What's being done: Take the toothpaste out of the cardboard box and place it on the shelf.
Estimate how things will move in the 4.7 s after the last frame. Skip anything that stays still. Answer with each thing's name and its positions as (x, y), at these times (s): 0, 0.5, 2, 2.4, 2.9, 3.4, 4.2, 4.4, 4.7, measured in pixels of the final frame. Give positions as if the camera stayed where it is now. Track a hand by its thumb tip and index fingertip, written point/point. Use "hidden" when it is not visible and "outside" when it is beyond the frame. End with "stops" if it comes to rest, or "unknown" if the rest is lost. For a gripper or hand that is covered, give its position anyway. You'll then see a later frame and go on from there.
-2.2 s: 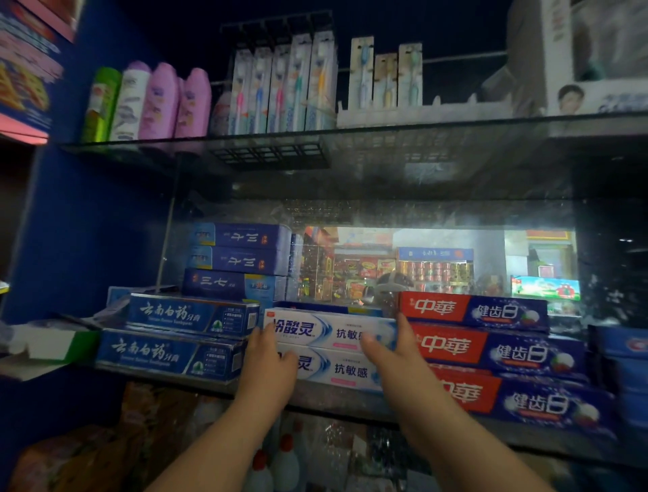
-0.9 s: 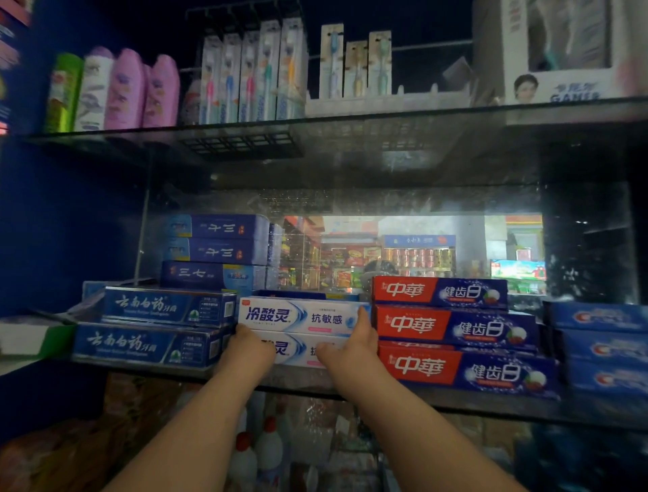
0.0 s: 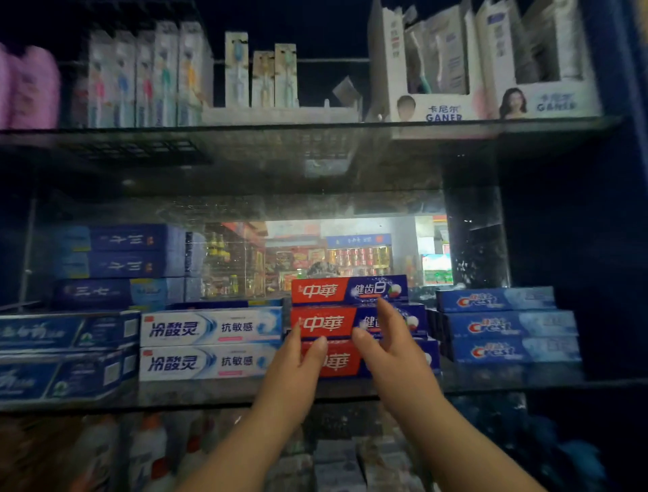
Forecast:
left hand: (325, 332)/(318, 314) (317, 304)/(329, 329) (328, 312)/(311, 326) (323, 309)/(328, 325) (317, 301)/(328, 321) (277, 306)/(266, 293) (177, 350)/(179, 343) (173, 355)/(177, 346) (171, 359)/(179, 351)
right hand: (354, 325)/(374, 291) (424, 295)/(408, 319) (416, 291)/(402, 320) (423, 290)/(405, 322) (423, 288)/(399, 318) (403, 285)/(413, 274) (230, 311)/(275, 318) (239, 315)/(281, 320) (234, 313)/(281, 320)

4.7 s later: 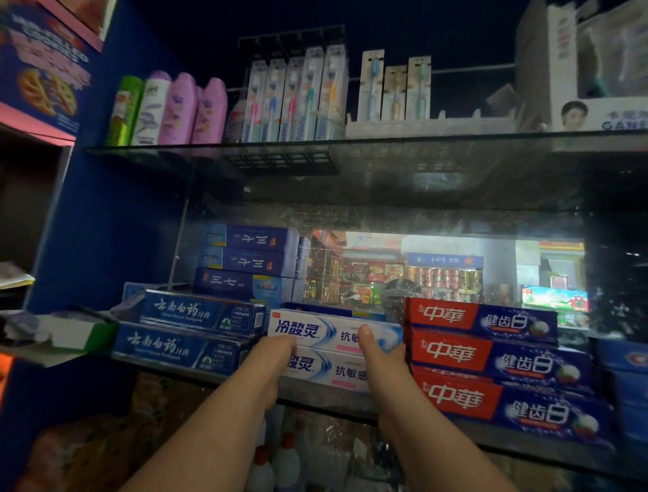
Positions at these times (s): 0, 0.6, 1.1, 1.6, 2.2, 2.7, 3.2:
left hand: (295, 357)/(302, 350) (288, 359)/(263, 321) (150, 394)/(154, 360) (192, 345)/(158, 329) (213, 342)/(190, 323) (208, 356)/(170, 328) (203, 366)/(174, 345)
right hand: (359, 323)/(392, 338) (323, 337)/(373, 322) (193, 367)/(248, 331) (191, 344)/(235, 314) (203, 335)/(250, 320) (208, 348)/(255, 326) (217, 377)/(237, 339)

